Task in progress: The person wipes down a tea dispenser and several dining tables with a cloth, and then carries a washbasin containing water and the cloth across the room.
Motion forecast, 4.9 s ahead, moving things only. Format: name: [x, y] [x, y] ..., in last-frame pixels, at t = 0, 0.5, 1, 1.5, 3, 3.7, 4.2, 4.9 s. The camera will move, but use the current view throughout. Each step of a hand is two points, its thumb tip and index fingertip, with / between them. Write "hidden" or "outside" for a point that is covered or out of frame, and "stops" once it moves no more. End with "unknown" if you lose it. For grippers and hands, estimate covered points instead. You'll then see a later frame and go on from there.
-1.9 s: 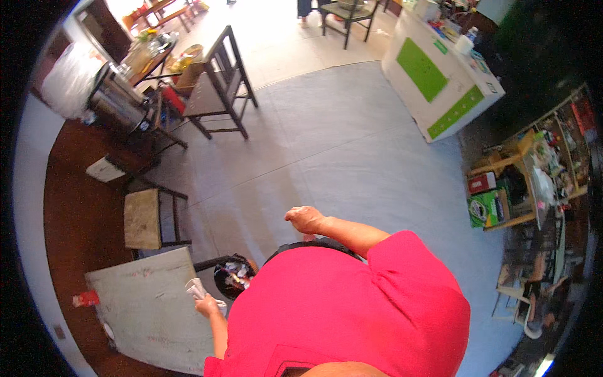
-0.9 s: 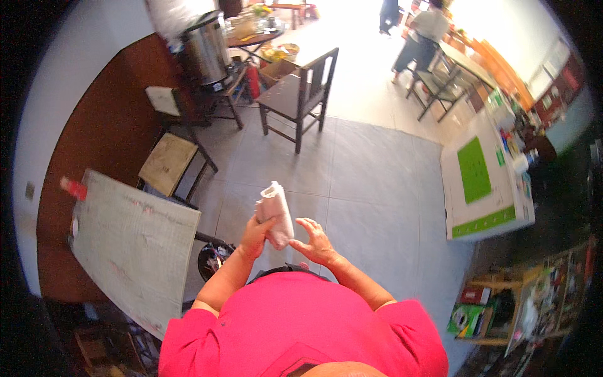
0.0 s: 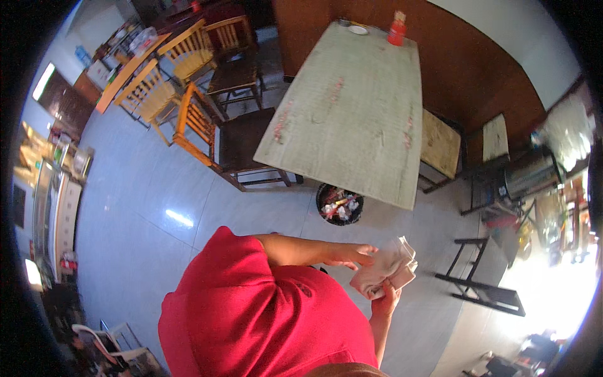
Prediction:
white cloth: [386, 268] [318, 201] [249, 164] [245, 157] [119, 107] [114, 100] [112, 96] [106, 108]
left hand: [372, 260]/[377, 256] [309, 198]/[322, 194] [238, 167]/[249, 162] [203, 186]/[211, 185] [121, 167]/[123, 170] [101, 142]/[104, 144] [97, 133]/[99, 135] [105, 119]/[105, 121]
right hand: [386, 280]/[389, 268] [310, 219]/[336, 205] [253, 179]/[265, 165] [244, 166]/[245, 163] [118, 103]/[119, 108] [113, 96]/[115, 100] [111, 95]/[113, 96] [107, 110]/[108, 107]

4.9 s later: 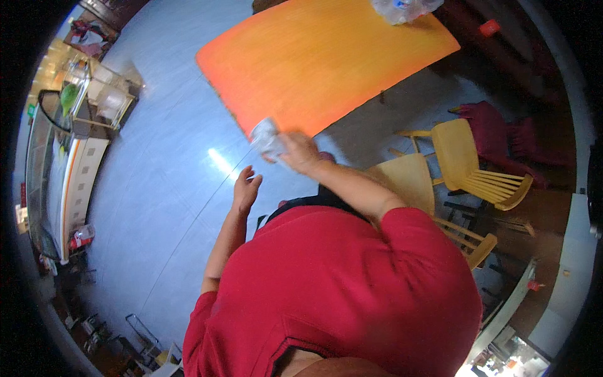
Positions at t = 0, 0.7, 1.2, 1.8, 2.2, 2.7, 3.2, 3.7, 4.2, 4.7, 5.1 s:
white cloth: [268, 139] [381, 66] [287, 64] [266, 106] [283, 112] [226, 215] [197, 286] [257, 346] outside outside outside
left hand: [259, 176]/[249, 167] [296, 157]/[277, 127] [300, 158]/[280, 130] [306, 152]/[297, 142] [298, 258]/[290, 260] [309, 275]/[311, 276] [304, 304]/[311, 304] [343, 301]/[349, 293] [355, 355]/[359, 350] [377, 347]/[381, 339] [395, 355]/[398, 349]
right hand: [279, 156]/[280, 141] [378, 66]/[386, 63] [292, 57]/[295, 60] [266, 105]/[262, 99] [277, 112]/[273, 95] [228, 194]/[220, 186] [198, 290]/[196, 286] [247, 342]/[243, 339] [281, 369]/[277, 366] outside outside

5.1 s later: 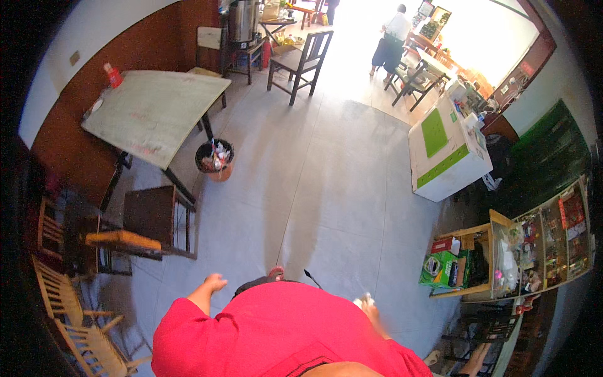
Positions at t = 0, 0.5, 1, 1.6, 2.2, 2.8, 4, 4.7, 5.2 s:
white cloth: [364, 302] [376, 213] [379, 145] [381, 105] [381, 80] hidden [367, 43] [365, 33] [367, 29]
left hand: [225, 285]/[220, 278] [290, 189]/[286, 184] [286, 172]/[279, 173] [320, 90]/[315, 91] [330, 78]/[324, 80] [327, 84]/[323, 88] [322, 40]/[318, 42] [329, 27]/[325, 29] [311, 22]/[310, 24]
right hand: [361, 303]/[363, 302] [380, 252]/[380, 263] [382, 140]/[384, 147] [391, 129]/[395, 137] [382, 77]/[385, 82] [379, 68]/[381, 73] [365, 42]/[368, 45] [365, 32]/[367, 35] [366, 28]/[368, 30]

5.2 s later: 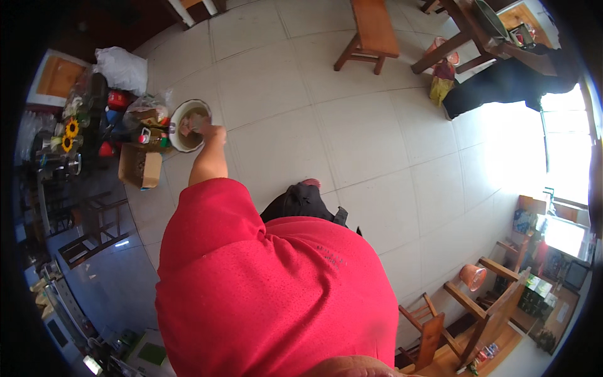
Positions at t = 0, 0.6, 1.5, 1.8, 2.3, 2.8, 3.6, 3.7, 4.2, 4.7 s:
white cloth: [360, 297] [439, 272] [492, 240] [509, 227] [528, 209] [538, 199] [541, 144] [540, 136] [537, 103] [526, 68]
left hand: [219, 132]/[216, 134] [429, 178]/[425, 172] [502, 136]/[498, 131] [498, 146]/[493, 142] [506, 148]/[500, 145] [522, 128]/[518, 125] [520, 115]/[515, 114] [517, 110]/[512, 108] [516, 66]/[511, 64] [507, 51]/[504, 53]
right hand: [376, 288]/[378, 292] [438, 272]/[435, 278] [493, 243]/[488, 248] [503, 237]/[499, 241] [529, 211]/[527, 214] [539, 199]/[536, 204] [542, 144]/[542, 148] [541, 139]/[541, 142] [539, 107]/[539, 108] [528, 67]/[527, 70]

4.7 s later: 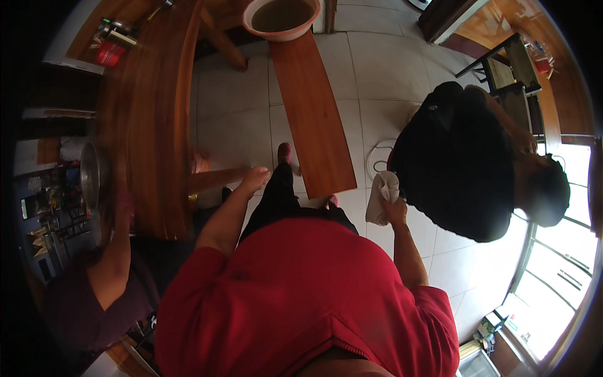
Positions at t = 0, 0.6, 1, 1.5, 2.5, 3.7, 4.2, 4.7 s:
white cloth: [382, 197] [371, 207] hidden hidden [390, 227] [343, 130] [342, 135] [291, 225]
orange-rimmed plastic washbasin: [281, 14] [283, 17] [284, 20] [292, 41] [317, 131] [317, 169] [316, 179] [286, 269]
left hand: [269, 171]/[270, 172] [281, 42]/[279, 48] [284, 42]/[278, 45] [291, 74]/[285, 76] [314, 171]/[309, 169] [306, 202]/[295, 204] [303, 214]/[299, 213] [293, 292]/[291, 290]
right hand: [380, 199]/[392, 200] [365, 210]/[376, 218] unknown

